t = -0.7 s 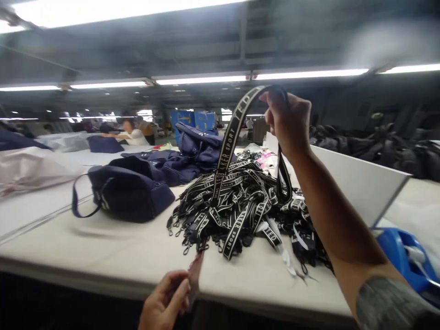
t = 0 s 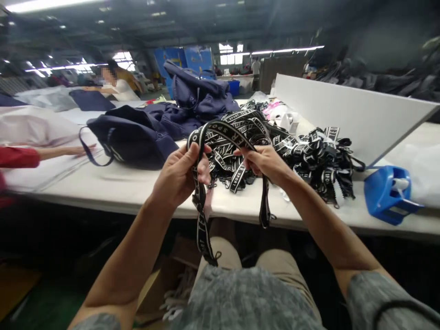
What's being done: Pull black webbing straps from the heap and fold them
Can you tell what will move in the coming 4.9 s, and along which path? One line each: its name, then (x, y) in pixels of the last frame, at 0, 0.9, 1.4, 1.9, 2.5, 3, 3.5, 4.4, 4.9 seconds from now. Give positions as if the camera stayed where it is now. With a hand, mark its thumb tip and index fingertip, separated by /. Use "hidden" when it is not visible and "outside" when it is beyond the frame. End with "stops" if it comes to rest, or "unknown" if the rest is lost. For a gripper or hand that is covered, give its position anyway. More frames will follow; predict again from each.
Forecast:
black lettered webbing strap: (217, 128) (202, 217) (217, 219) (226, 210) (210, 215) (211, 225) (229, 227) (211, 222) (213, 205)
left hand: (197, 144)/(207, 153) (198, 186)/(197, 180) (218, 203)/(216, 194) (225, 195)/(220, 216) (202, 187)/(203, 191) (184, 208)/(189, 217) (219, 213)/(219, 222) (210, 199)/(209, 193) (205, 199)/(219, 200)
right hand: (240, 150)/(236, 162) (216, 223)/(203, 244) (220, 217)/(215, 224) (224, 204)/(220, 208) (224, 229)/(212, 239) (225, 227)/(220, 234) (227, 203)/(221, 211) (215, 224)/(210, 227) (218, 211)/(215, 221)

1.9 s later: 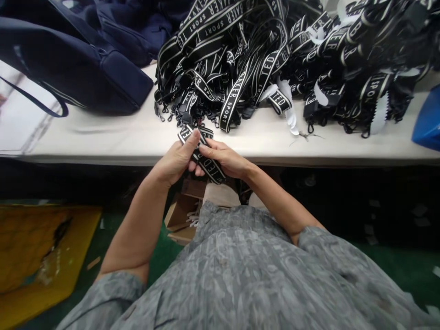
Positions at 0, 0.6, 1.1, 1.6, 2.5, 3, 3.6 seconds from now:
black lettered webbing strap: (203, 154) (187, 162) (193, 171) (208, 173) (188, 169) (186, 149) (190, 153)
left hand: (195, 132)/(196, 162) (168, 126)/(172, 131) (160, 155)/(170, 164) (196, 158)/(200, 168) (175, 141)/(177, 133) (166, 141)/(192, 142) (194, 157)/(203, 156)
right hand: (195, 147)/(196, 152) (203, 176)/(195, 185) (203, 175)/(200, 181) (197, 144)/(192, 156) (195, 170)/(193, 173) (195, 156)/(197, 167) (197, 164)/(193, 162)

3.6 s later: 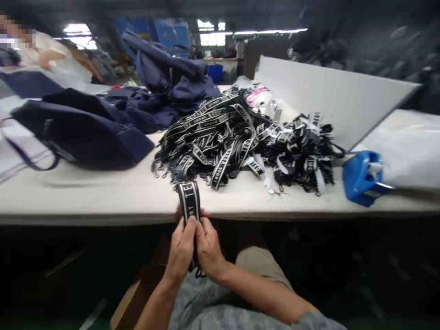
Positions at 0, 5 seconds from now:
left hand: (196, 215)/(201, 212) (198, 205)/(200, 200)
right hand: (197, 221)/(191, 219) (180, 199)/(173, 199)

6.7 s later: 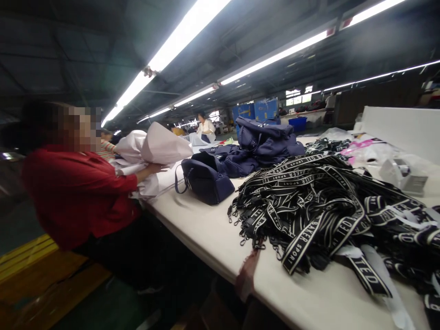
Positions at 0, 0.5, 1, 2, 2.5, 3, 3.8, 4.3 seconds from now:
black lettered webbing strap: hidden (294, 308) (301, 318) outside outside outside hidden hidden
pile of folded, tied black straps: (406, 220) (406, 220) (406, 220) (406, 220) (406, 220) (406, 220) outside outside
white tie strip: hidden hidden (292, 320) outside outside outside hidden hidden
left hand: (263, 264)/(263, 259) (263, 262)/(264, 264) (279, 288)/(278, 304) unknown

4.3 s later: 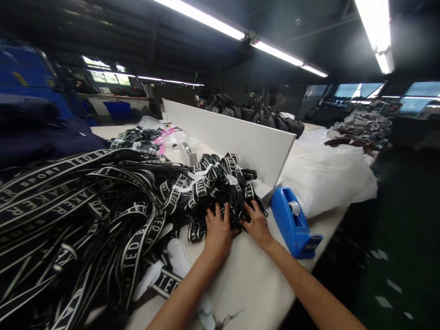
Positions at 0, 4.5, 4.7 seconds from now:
pile of folded, tied black straps: (221, 191) (222, 226) (222, 226)

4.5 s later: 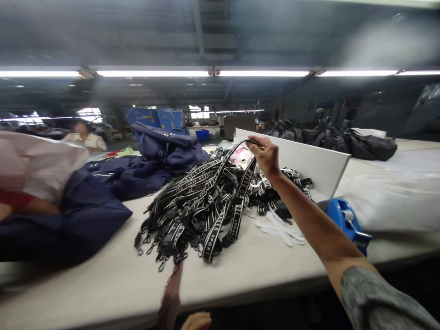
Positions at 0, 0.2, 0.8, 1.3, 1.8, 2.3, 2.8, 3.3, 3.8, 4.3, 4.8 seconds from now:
black lettered webbing strap: (244, 151) (247, 125) (228, 244) (211, 288) (189, 277) outside outside outside outside outside outside
right hand: (246, 143)/(247, 137) (251, 124)/(251, 118) (267, 259)/(259, 222) outside outside/(198, 318) outside outside outside outside outside outside

